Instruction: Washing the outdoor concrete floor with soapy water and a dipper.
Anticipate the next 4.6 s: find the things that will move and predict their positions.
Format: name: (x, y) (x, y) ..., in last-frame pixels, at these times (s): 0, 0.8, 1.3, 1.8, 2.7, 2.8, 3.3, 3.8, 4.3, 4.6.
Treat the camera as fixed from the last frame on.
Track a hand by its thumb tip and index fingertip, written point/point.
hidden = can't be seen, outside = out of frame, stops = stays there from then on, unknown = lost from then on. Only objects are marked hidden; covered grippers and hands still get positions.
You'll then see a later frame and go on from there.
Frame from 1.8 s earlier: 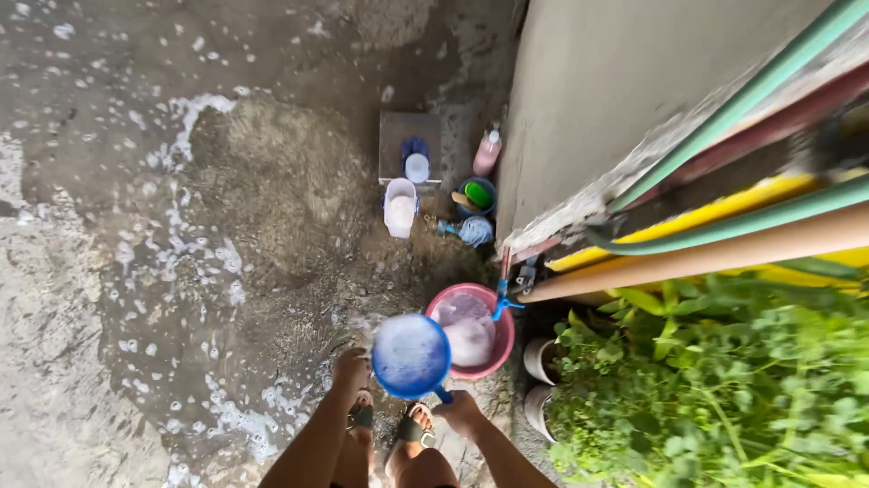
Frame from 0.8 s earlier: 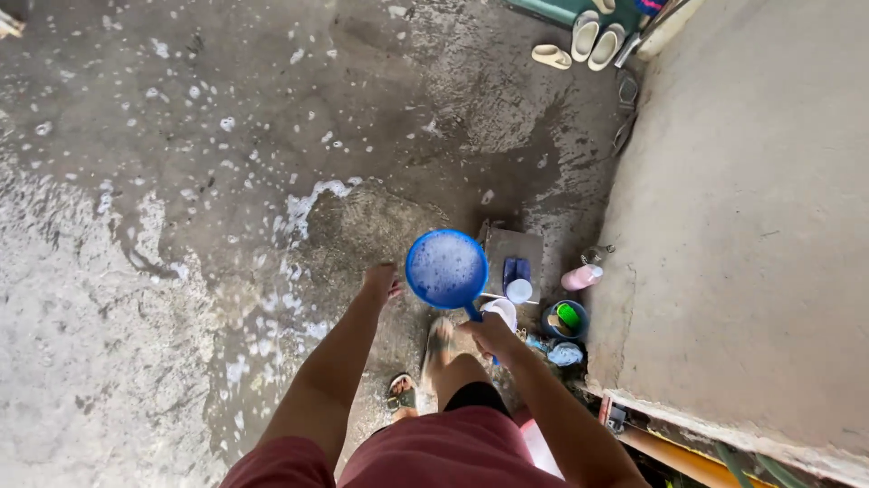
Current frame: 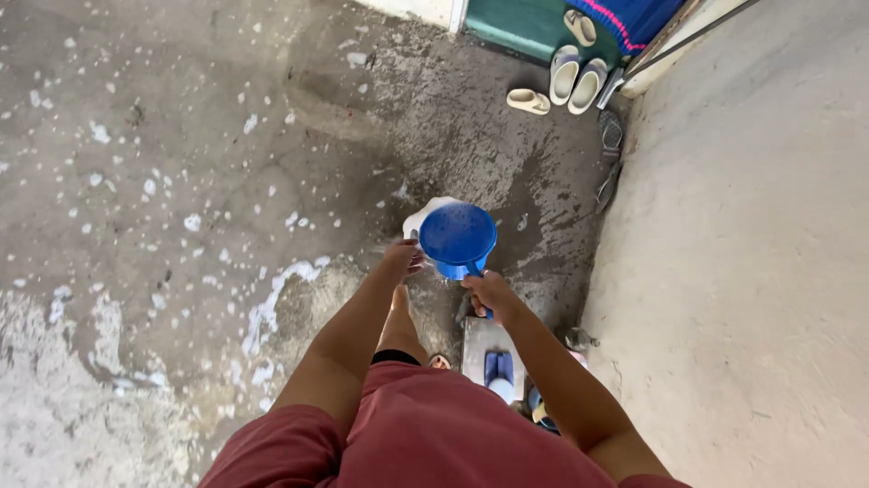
blue plastic dipper: (458, 240) (448, 85) (478, 21) outside (517, 59) (524, 54) (481, 153) (314, 261) (249, 330) (257, 421)
left hand: (419, 247)/(420, 239) (418, 112)/(423, 110) (427, 50)/(426, 48) (443, 43)/(438, 41) (542, 56)/(530, 61) (540, 60)/(530, 67) (508, 118)/(505, 122) (358, 227)/(357, 235) (308, 325)/(308, 332) (341, 388)/(341, 381)
right hand: (463, 280)/(471, 287) (460, 116)/(465, 122) (490, 44)/(493, 50) (510, 11)/(509, 20) (515, 84)/(512, 100) (514, 79)/(508, 93) (440, 145)/(435, 160) (282, 209)/(278, 225) (218, 270)/(214, 280) (250, 366)/(249, 366)

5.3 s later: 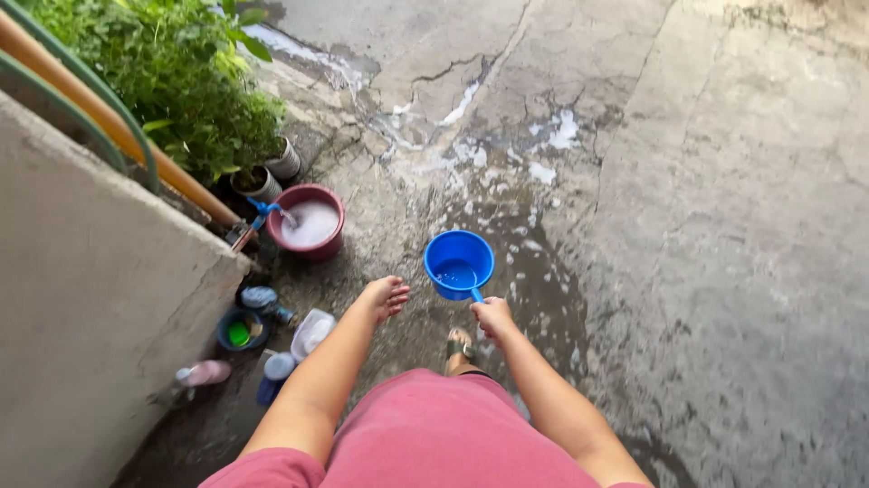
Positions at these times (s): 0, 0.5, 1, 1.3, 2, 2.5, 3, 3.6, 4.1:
blue plastic dipper: (458, 264) (444, 160) (404, 98) (391, 76) (340, 109) (323, 135) (307, 189) (316, 211) (336, 153)
left hand: (404, 276)/(408, 279) (417, 205)/(423, 209) (375, 129)/(377, 131) (359, 112)/(363, 114) (355, 135)/(354, 136) (342, 155)/(341, 157) (350, 190)/(348, 192) (367, 207)/(366, 210) (365, 170)/(368, 170)
right hand: (473, 303)/(475, 308) (469, 190)/(472, 194) (430, 117)/(436, 124) (422, 83)/(429, 88) (363, 93)/(371, 90) (326, 122)/(334, 109) (318, 170)/(316, 170) (322, 195)/(315, 191) (327, 128)/(326, 124)

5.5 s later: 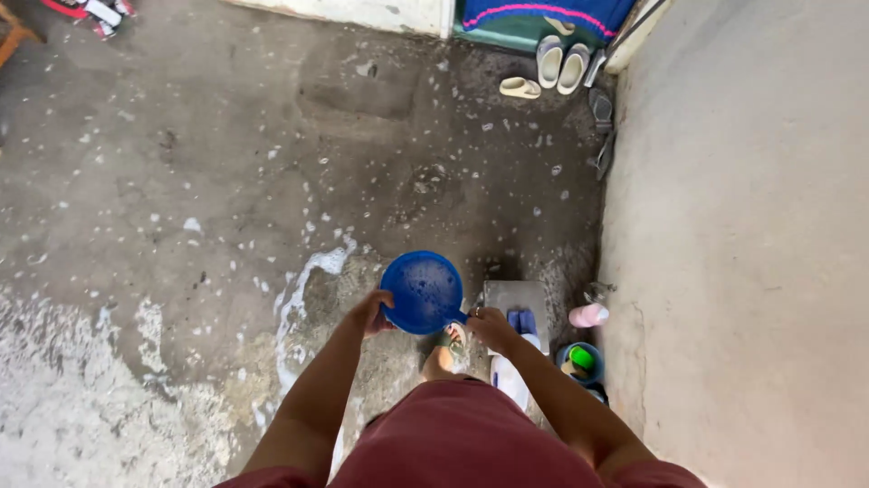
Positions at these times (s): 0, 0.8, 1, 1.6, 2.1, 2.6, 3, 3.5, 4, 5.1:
blue plastic dipper: (421, 291) (511, 153) (532, 133) (585, 105) (609, 55) outside outside outside (504, 26) (375, 227)
left hand: (396, 305)/(407, 288) (496, 116)/(505, 97) (523, 88)/(537, 72) (577, 76)/(589, 69) (570, 63)/(575, 74) (554, 37)/(555, 39) (509, 6)/(515, 10) (482, 25)/(484, 25) (493, 58)/(495, 56) (427, 246)/(424, 243)
right hand: (469, 324)/(470, 332) (531, 188)/(532, 187) (541, 173)/(544, 171) (587, 131)/(585, 133) (608, 69)/(618, 88) outside/(612, 10) outside outside (513, 2)/(504, 2) (376, 197)/(373, 199)

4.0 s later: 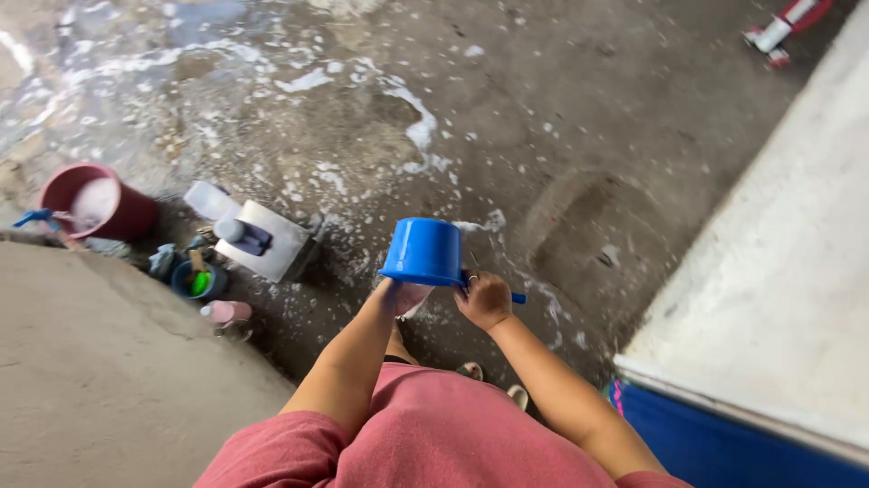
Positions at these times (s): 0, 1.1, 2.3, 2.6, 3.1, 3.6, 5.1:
blue plastic dipper: (424, 252) (341, 108) (161, 76) (128, 87) (121, 132) (123, 208) (180, 113)
left hand: (430, 260)/(432, 264) (292, 116)/(299, 118) (101, 99)/(104, 98) (74, 105)/(77, 104) (70, 123)/(71, 129) (115, 176)/(117, 179) (170, 52)/(169, 58)
right hand: (453, 282)/(463, 277) (351, 85)/(359, 89) (124, 16)/(133, 18) (74, 20)/(83, 17) (63, 77)/(68, 79) (76, 166)/(70, 171) (72, 14)/(65, 29)

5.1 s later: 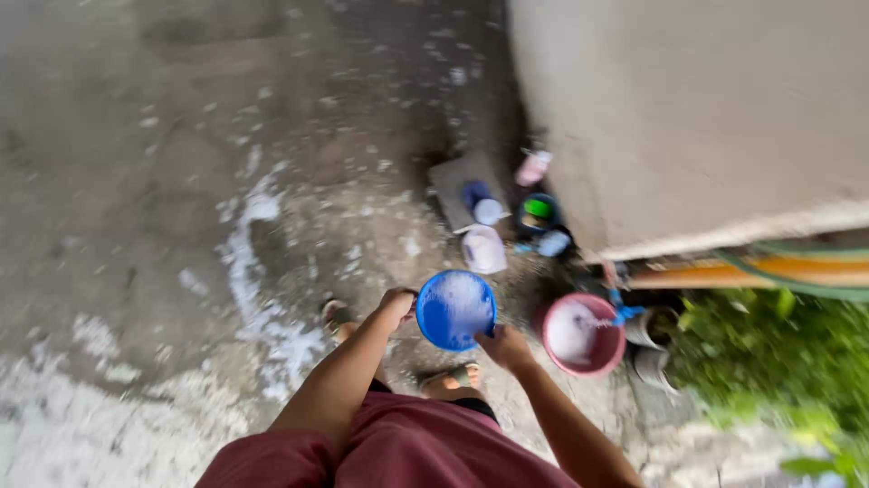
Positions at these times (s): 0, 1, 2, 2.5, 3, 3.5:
blue plastic dipper: (455, 310) (374, 195) (439, 201) (547, 352) (562, 333) (562, 333)
left hand: (417, 295)/(422, 294) (295, 196)/(300, 197) (402, 216)/(404, 216) (510, 332)/(516, 326) (464, 266)/(469, 264) (337, 136)/(341, 139)
right hand: (472, 336)/(488, 343) (337, 227)/(345, 224) (427, 268)/(441, 246) (541, 360)/(535, 364) (495, 300)/(488, 297) (372, 151)/(366, 157)

